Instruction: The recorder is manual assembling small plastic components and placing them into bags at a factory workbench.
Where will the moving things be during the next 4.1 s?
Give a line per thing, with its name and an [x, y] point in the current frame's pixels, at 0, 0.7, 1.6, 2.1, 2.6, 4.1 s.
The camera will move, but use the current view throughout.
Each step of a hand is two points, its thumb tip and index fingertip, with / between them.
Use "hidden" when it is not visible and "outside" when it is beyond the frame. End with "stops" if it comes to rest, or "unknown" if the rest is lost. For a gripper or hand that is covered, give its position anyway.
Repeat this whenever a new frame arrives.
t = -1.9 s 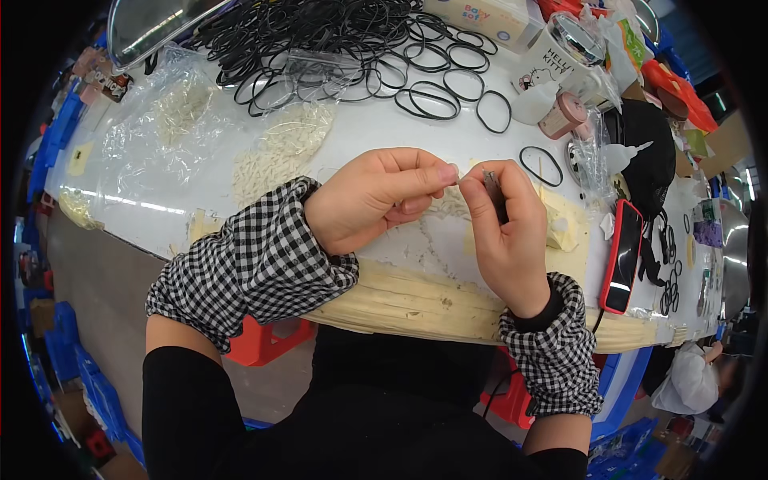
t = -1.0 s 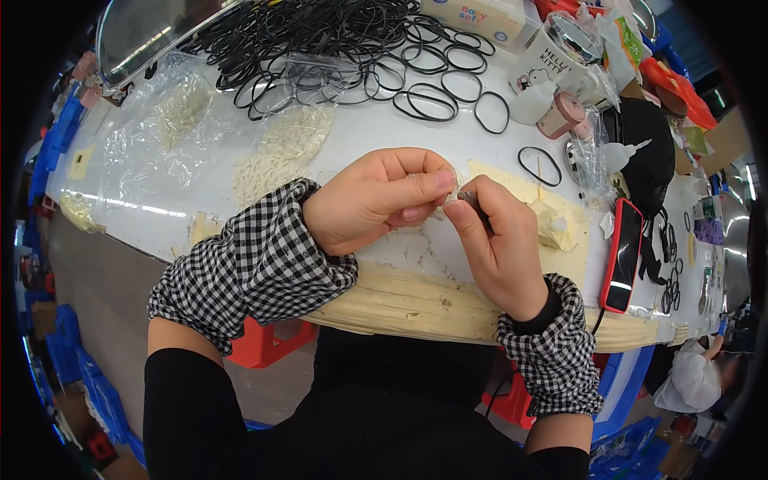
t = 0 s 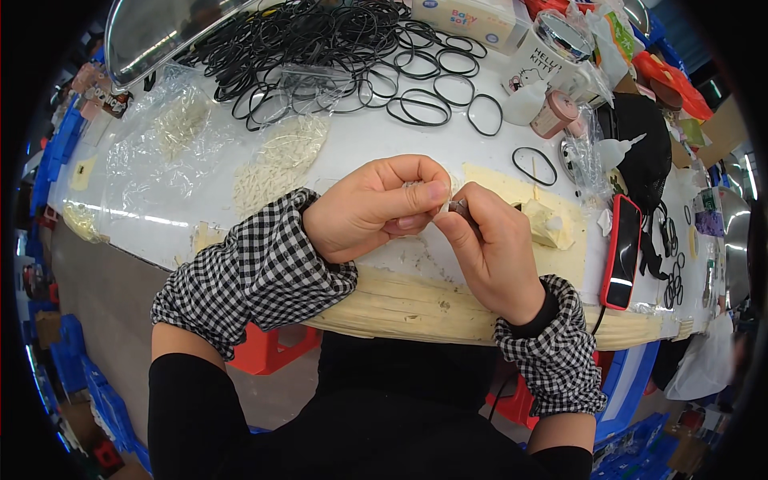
metal tweezers: [462, 210] [474, 220] [480, 226] [457, 221] [465, 221] [486, 288]
small handful of white plastic parts: [422, 192] [390, 183] [227, 159] [256, 189] stops
left hand: [443, 182]/[444, 199] [415, 149]/[417, 173] [256, 136]/[260, 159] [203, 140]/[236, 142] [103, 180]/[164, 144] [273, 206]/[254, 144]
right hand: [430, 217]/[462, 224] [437, 219]/[458, 224] [446, 223]/[462, 231] [451, 222]/[455, 221] [453, 221]/[455, 218] [334, 78]/[349, 67]

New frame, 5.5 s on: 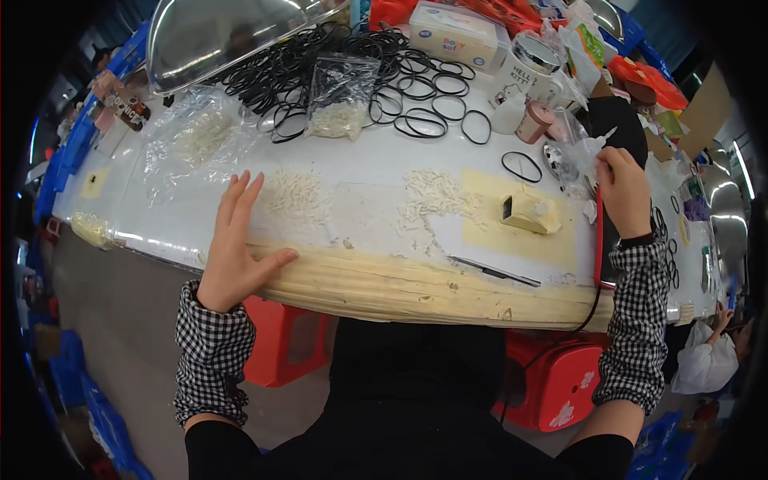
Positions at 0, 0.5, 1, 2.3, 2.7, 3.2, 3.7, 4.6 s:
small clear zip bag: [584, 163] [367, 102] [316, 150] [322, 132] [318, 137] [311, 145] [319, 137] [326, 144]
heap of small white plastic parts: [296, 196] [296, 196] [296, 196] [302, 195] [270, 177] [268, 137] [273, 146] [288, 216]
left hand: [292, 248]/[263, 179] [327, 226]/[294, 152] [308, 184]/[307, 164] [326, 188]/[315, 178] [300, 147]/[292, 157] [283, 95]/[282, 103] [291, 109]/[294, 120] [294, 128]/[291, 132]
right hand: [602, 162]/[603, 160] [393, 102]/[395, 98] [317, 149]/[325, 145] [343, 136]/[340, 131] [332, 139]/[335, 138] [308, 133]/[315, 133] [298, 117]/[311, 122] [303, 129]/[309, 133]

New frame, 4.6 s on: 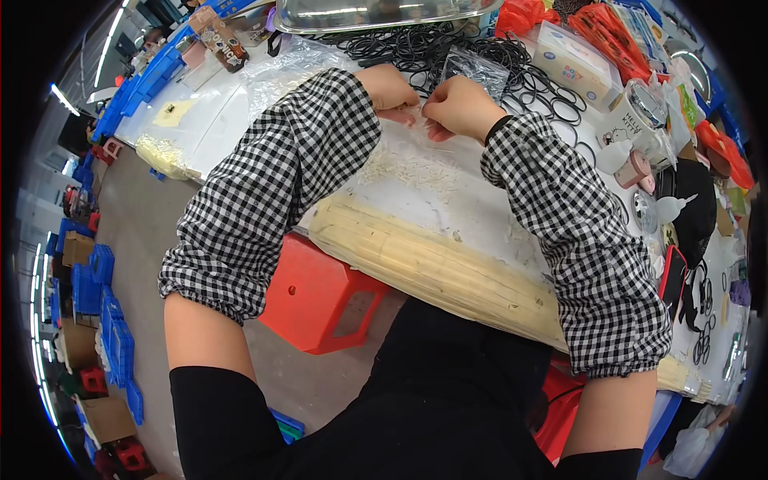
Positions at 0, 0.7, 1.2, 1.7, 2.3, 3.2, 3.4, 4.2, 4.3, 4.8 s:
small clear zip bag: [444, 132] [469, 126] [483, 110] [481, 112] [482, 116] [483, 120] [482, 119] [474, 134] [472, 133] [467, 140]
heap of small white plastic parts: [408, 168] [408, 168] [408, 168] [408, 168] [408, 168] [442, 182] [448, 183] [440, 163] [441, 163] [416, 137]
left hand: [417, 106]/[411, 111] [430, 69]/[430, 83] [406, 103]/[409, 101] [406, 105]/[410, 103] [364, 172]/[365, 141] [448, 245]/[469, 153] [463, 215]/[480, 167] [461, 176]/[451, 160] [460, 175]/[446, 162] [440, 129]/[428, 134]
right hand: [427, 110]/[430, 117] [456, 83]/[458, 87] [486, 69]/[489, 76] [481, 79]/[483, 86] [495, 78]/[496, 85] [490, 89]/[490, 94] [485, 84]/[485, 90] [471, 101]/[471, 103] [470, 101]/[471, 103] [460, 114]/[462, 114]

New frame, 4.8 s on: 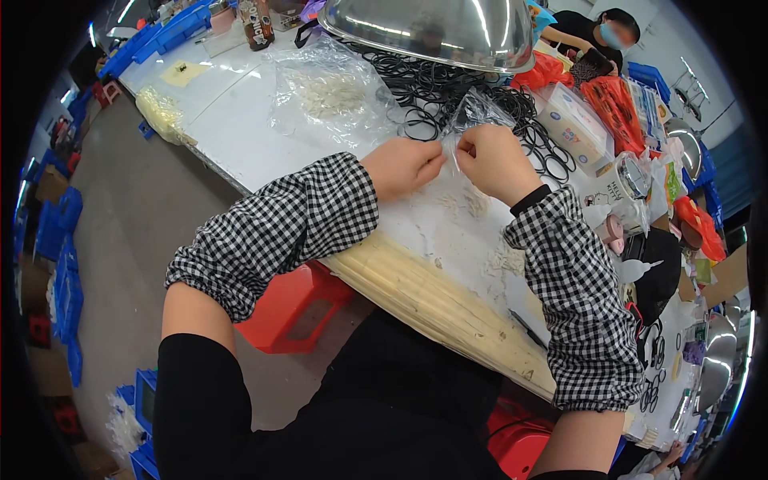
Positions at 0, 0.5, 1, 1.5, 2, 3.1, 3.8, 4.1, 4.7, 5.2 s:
small clear zip bag: [463, 178] [441, 172] [444, 171] [440, 175] [446, 174] [451, 170] [450, 172] [452, 169] [462, 166] [468, 152]
heap of small white plastic parts: [422, 166] [414, 128] [409, 141] [407, 145] [413, 136] [427, 202] stops
left hand: [442, 162]/[429, 163] [425, 110]/[425, 116] [428, 130]/[434, 135] [418, 131]/[423, 140] [423, 115]/[424, 129] [432, 76]/[437, 113] [407, 62]/[435, 81] [421, 59]/[440, 75] [437, 144]/[448, 132] [442, 109]/[446, 98]
right hand: [464, 152]/[464, 152] [438, 135]/[440, 134] [431, 122]/[431, 127] [426, 133]/[426, 136] [430, 128]/[432, 129] [432, 124]/[438, 134] [432, 128]/[434, 137] [435, 123]/[436, 132] [459, 116]/[456, 123] [483, 110]/[485, 120]

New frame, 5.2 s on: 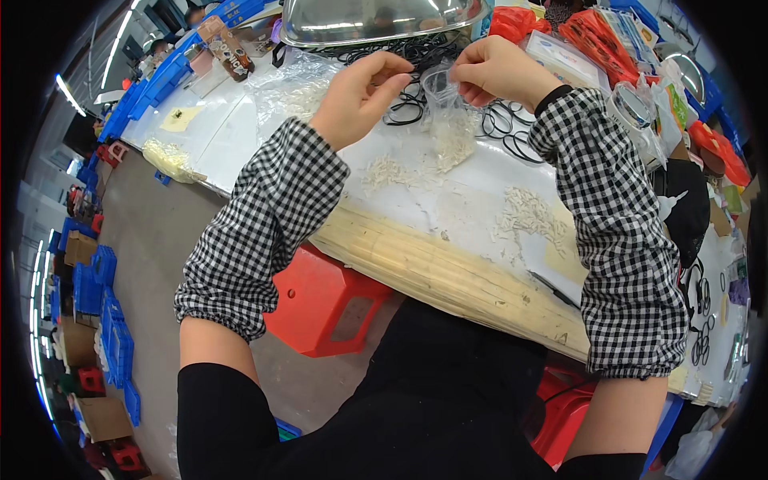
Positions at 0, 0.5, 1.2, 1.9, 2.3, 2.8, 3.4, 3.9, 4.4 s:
small clear zip bag: [449, 120] [451, 95] [448, 106] [457, 109] [462, 107] [454, 114] [446, 117] [442, 125] [412, 129]
heap of small white plastic parts: [396, 174] [396, 174] [396, 174] [422, 180] [434, 189] [406, 193] [407, 179] [393, 167] [337, 122]
left hand: [407, 85]/[409, 73] [349, 210]/[331, 163] [395, 220]/[381, 132] [428, 236]/[443, 160] [455, 208]/[464, 190] [419, 199]/[425, 184] [431, 188]/[417, 175] [426, 165]/[410, 165] [348, 111]/[343, 117]
right hand: [450, 74]/[457, 83] [455, 51]/[465, 65] [462, 62]/[466, 70] [466, 60]/[471, 71] [463, 56]/[469, 66] [460, 60]/[465, 71] [451, 84]/[455, 93] [449, 108]/[454, 116] [417, 101]/[421, 102]

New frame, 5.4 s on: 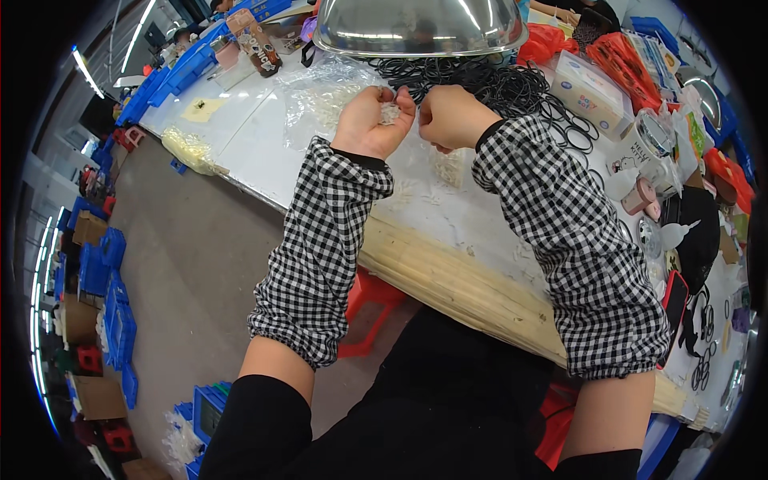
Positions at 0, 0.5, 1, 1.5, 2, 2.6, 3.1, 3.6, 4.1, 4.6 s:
small clear zip bag: [445, 151] [446, 152] [442, 150] [448, 149] [449, 147] [450, 140] [448, 117] [458, 104] stops
heap of small white plastic parts: [389, 114] [403, 119] [401, 118] [450, 166] [451, 164] [453, 163] [445, 146] [463, 132] stops
left hand: [386, 91]/[392, 93] [391, 97]/[394, 96] [373, 91]/[388, 89] [369, 70]/[400, 77] [383, 54]/[408, 51] [387, 72]/[392, 75] [411, 72]/[405, 71] [421, 235]/[411, 155] [443, 228]/[451, 173] [408, 207]/[410, 186]
right hand: [430, 128]/[436, 131] [420, 109]/[428, 112] [415, 116]/[417, 120] [420, 103]/[423, 110] [424, 102]/[427, 110] [447, 94]/[451, 100] [469, 80]/[471, 89] [477, 65]/[471, 72] [478, 187]/[472, 181] [447, 201]/[448, 188]

